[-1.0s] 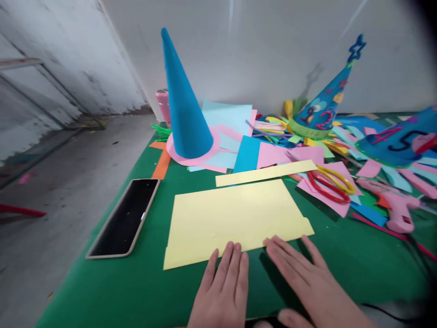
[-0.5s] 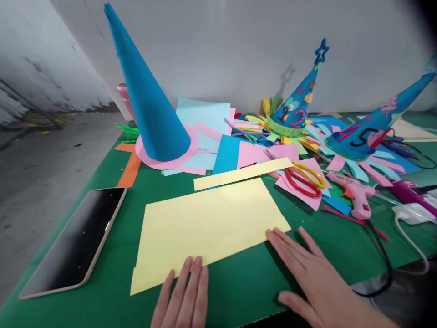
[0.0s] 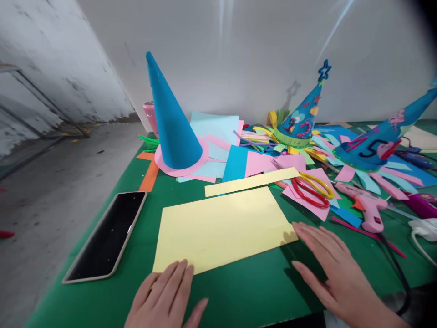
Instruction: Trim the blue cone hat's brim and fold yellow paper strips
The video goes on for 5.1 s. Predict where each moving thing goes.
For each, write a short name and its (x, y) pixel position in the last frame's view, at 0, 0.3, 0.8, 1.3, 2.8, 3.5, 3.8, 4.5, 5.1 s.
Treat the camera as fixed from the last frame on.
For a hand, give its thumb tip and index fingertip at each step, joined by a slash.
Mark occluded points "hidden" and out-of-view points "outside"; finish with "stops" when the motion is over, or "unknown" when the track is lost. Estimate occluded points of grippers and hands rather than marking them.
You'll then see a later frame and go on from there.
yellow paper sheet: (222, 227) (219, 231) (222, 221) (219, 227) (213, 230) stops
yellow paper strip: (253, 182) (253, 182) (253, 182) (253, 182) (220, 255) stops
left hand: (202, 307)/(198, 268) (226, 267)/(226, 253) (229, 245)/(232, 248) (219, 265)/(221, 250) (135, 303)/(143, 283) (128, 306)/(141, 286) (128, 307)/(144, 282) (121, 312)/(140, 294) (128, 310)/(150, 282)
right hand: (298, 262)/(294, 231) (264, 255)/(255, 241) (257, 242)/(249, 234) (258, 206)/(251, 197) (224, 249)/(223, 246) (225, 250)/(224, 248) (225, 250)/(225, 248) (220, 250)/(223, 248) (221, 250)/(223, 248)

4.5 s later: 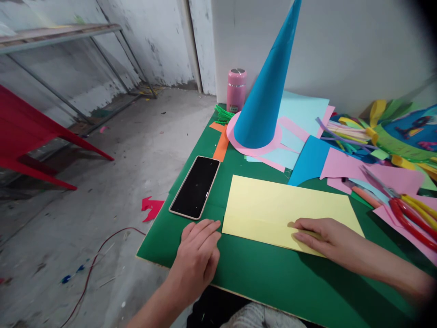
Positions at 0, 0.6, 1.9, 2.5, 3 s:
yellow paper strip: (288, 238) (288, 237) (297, 230) (301, 234) (349, 173)
left hand: (213, 245)/(223, 239) (218, 246)/(230, 233) (220, 244)/(228, 233) (221, 244)/(229, 230) (239, 240)/(242, 220)
right hand: (296, 236)/(289, 233) (296, 237)/(288, 233) (252, 234)/(245, 231) (249, 222)/(244, 221) (301, 158)/(298, 159)

